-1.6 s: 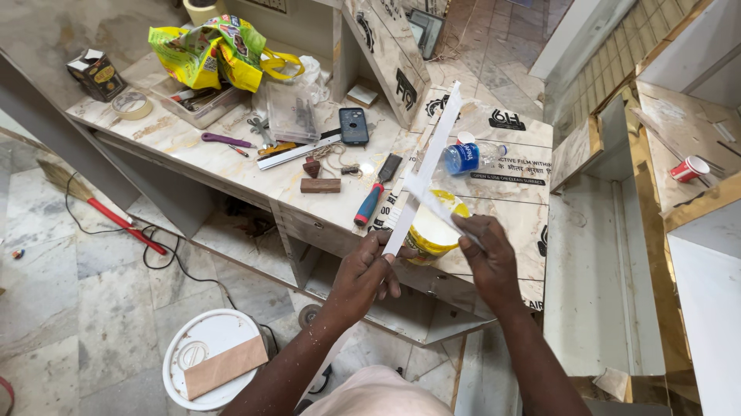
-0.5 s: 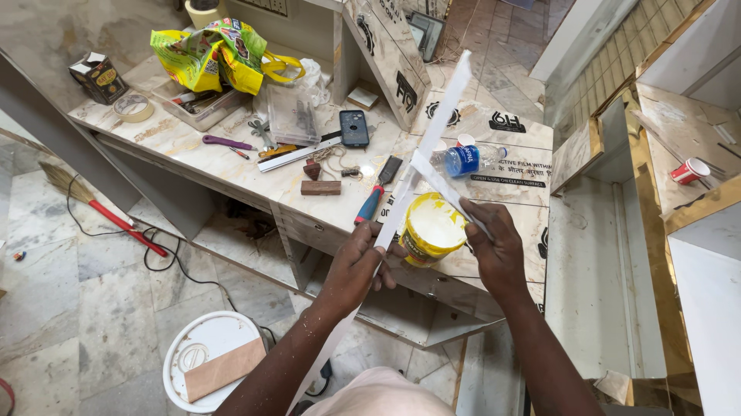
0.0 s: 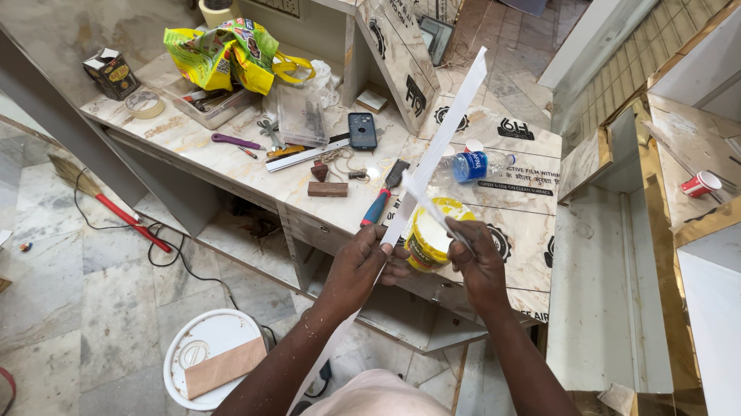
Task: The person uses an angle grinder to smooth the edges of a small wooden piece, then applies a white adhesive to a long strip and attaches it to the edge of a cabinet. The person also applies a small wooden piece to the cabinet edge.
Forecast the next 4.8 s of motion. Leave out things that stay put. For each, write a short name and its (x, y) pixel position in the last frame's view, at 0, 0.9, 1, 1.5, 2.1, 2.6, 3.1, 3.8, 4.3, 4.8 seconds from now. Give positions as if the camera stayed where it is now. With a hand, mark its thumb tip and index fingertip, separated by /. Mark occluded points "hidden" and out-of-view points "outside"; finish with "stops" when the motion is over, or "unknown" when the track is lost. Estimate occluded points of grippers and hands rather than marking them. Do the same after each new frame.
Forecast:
long white edge strip: (394, 231) (401, 232) (403, 232) (400, 234) (396, 227) (393, 221) (379, 219) (387, 223) (390, 222) (385, 218)
flat glue spreader stick: (438, 216) (454, 202) (445, 213) (440, 220) (459, 200) (419, 226) (425, 245) (420, 222) (422, 213) (444, 217)
left hand: (386, 243)/(392, 233) (391, 249)/(396, 239) (392, 251)/(396, 241) (390, 252)/(403, 238) (381, 259)/(402, 252) (382, 255)/(397, 251) (370, 256)/(388, 241) (377, 251)/(392, 234) (379, 253)/(395, 244) (367, 251)/(385, 226)
right hand: (452, 244)/(447, 223) (471, 238)/(470, 214) (462, 246)/(460, 222) (449, 250)/(451, 225) (480, 245)/(478, 220) (443, 257)/(437, 233) (446, 275)/(442, 250) (437, 253)/(433, 228) (432, 247)/(432, 222) (460, 255)/(459, 231)

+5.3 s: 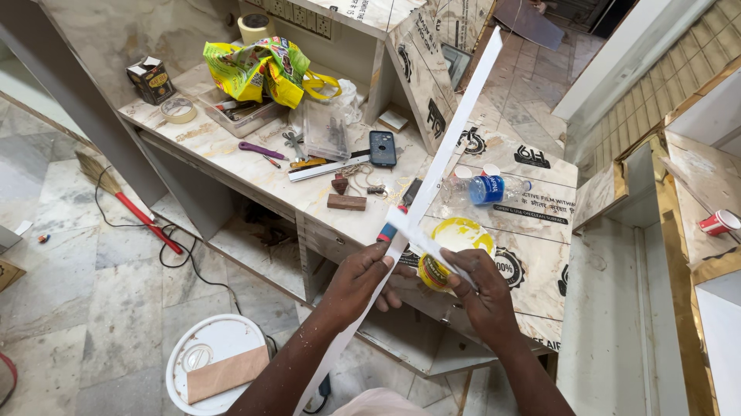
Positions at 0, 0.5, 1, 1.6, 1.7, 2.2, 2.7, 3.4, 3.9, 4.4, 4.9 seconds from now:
flat glue spreader stick: (430, 245) (435, 259) (452, 212) (448, 231) (444, 234) (444, 248) (451, 215) (441, 247) (425, 232) (446, 193) (462, 192)
left hand: (390, 259)/(402, 248) (382, 264)/(402, 241) (383, 270)/(404, 261) (381, 261)/(393, 247) (382, 260)/(393, 247) (380, 254)/(389, 245) (381, 260)/(387, 250) (376, 266)/(388, 243) (379, 273)/(389, 247) (380, 273)/(394, 243) (380, 267)/(393, 242)
right hand: (451, 275)/(446, 250) (451, 288)/(448, 262) (467, 244)/(464, 221) (483, 255)/(462, 254) (481, 254)/(461, 258) (483, 263)/(467, 266) (463, 250)/(464, 223) (464, 283)/(459, 254) (451, 266)/(443, 240) (459, 234)/(458, 205) (471, 232)/(469, 203)

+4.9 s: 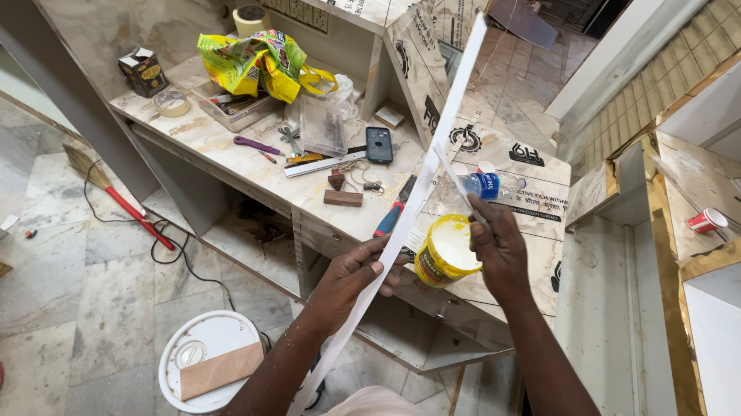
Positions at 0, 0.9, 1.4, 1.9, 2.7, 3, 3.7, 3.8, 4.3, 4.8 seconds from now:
long white edge strip: (401, 231) (413, 266) (419, 284) (413, 291) (410, 299) stops
flat glue spreader stick: (462, 190) (522, 260) (472, 284) (461, 284) (434, 323) (423, 358) (426, 331) (424, 352) (467, 299) (445, 286)
left hand: (379, 262)/(392, 238) (395, 289)/(407, 265) (397, 312)/(408, 308) (360, 359)/(375, 349) stops
right hand: (470, 229)/(469, 201) (524, 305)/(522, 281) (481, 320)/(477, 298) (473, 321)/(464, 299) (441, 358)/(441, 329) (453, 394)/(445, 365) (447, 353)/(430, 349) (447, 369)/(431, 368) (481, 333)/(476, 313) (467, 319)/(461, 297)

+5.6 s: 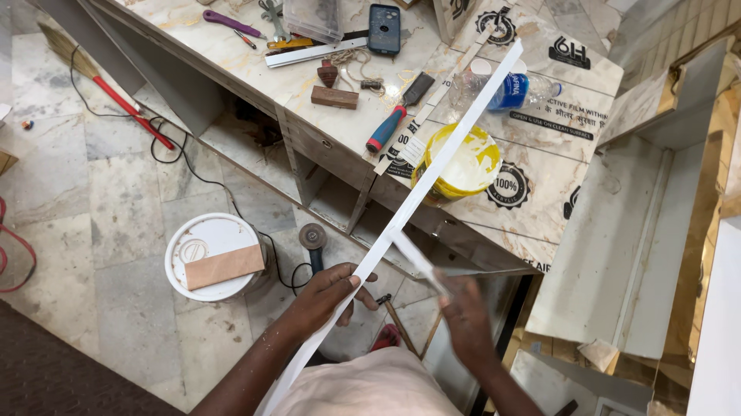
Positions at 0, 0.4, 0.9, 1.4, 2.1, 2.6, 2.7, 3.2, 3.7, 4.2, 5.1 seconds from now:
long white edge strip: (395, 226) (390, 228) (381, 233) (380, 242) (376, 246) (385, 241) (382, 245) (379, 241) (376, 248) (375, 246) (371, 254)
flat glue spreader stick: (421, 262) (410, 227) (394, 280) (429, 257) (393, 272) (406, 260) (393, 263) (377, 312) (377, 278) (369, 329) (371, 288)
left hand: (356, 276)/(373, 279) (351, 272)/(369, 273) (342, 277)/(359, 281) (306, 330)/(330, 311) (310, 333)/(334, 311) (314, 333)/(337, 312) (314, 333)/(337, 311) (311, 330)/(337, 311) (311, 332)/(335, 310) (309, 334)/(332, 312) (292, 360)/(318, 337)
right hand: (442, 296)/(439, 270) (432, 261)/(428, 236) (397, 316)/(404, 289) (436, 296)/(440, 270) (393, 307)/(400, 280) (420, 300)/(420, 272) (412, 301)/(410, 273) (385, 348)/(390, 319) (396, 316)/(395, 288) (379, 364)/(381, 335) (378, 329)/(382, 300)

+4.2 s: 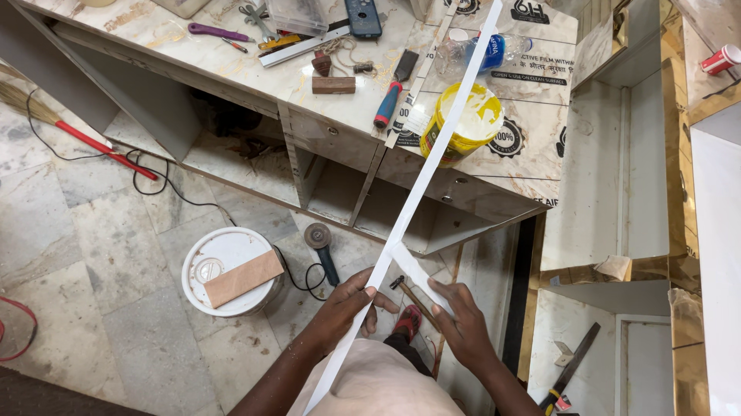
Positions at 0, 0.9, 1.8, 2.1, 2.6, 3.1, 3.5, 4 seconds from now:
flat glue spreader stick: (420, 278) (414, 241) (412, 260) (410, 283) (424, 263) (421, 242) (422, 298) (425, 247)
left hand: (372, 288)/(383, 270) (362, 315)/(375, 295) (362, 315)/(376, 297) (361, 315)/(376, 296) (362, 315)/(378, 296) (362, 314)/(377, 297) (357, 324)/(369, 305) (339, 362)/(352, 338)
right hand: (437, 306)/(431, 281) (430, 274)/(426, 250) (431, 289)/(423, 267) (420, 314)/(420, 287) (444, 297)/(437, 274) (433, 276)/(429, 253) (442, 328)/(435, 306) (446, 283)/(441, 258)

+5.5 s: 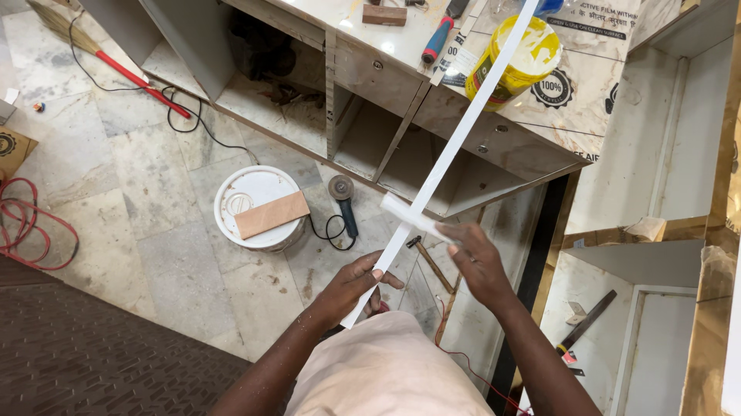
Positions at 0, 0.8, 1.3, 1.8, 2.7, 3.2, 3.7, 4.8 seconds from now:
flat glue spreader stick: (419, 220) (438, 210) (439, 259) (418, 227) (436, 214) (420, 238) (421, 245) (416, 227)
right hand: (451, 245)/(441, 224) (453, 243)/(449, 220) (461, 288)/(455, 266) (441, 261)/(437, 238) (466, 247)/(456, 226) (449, 264)/(440, 244) (432, 275)/(430, 252) (433, 262)/(431, 239)

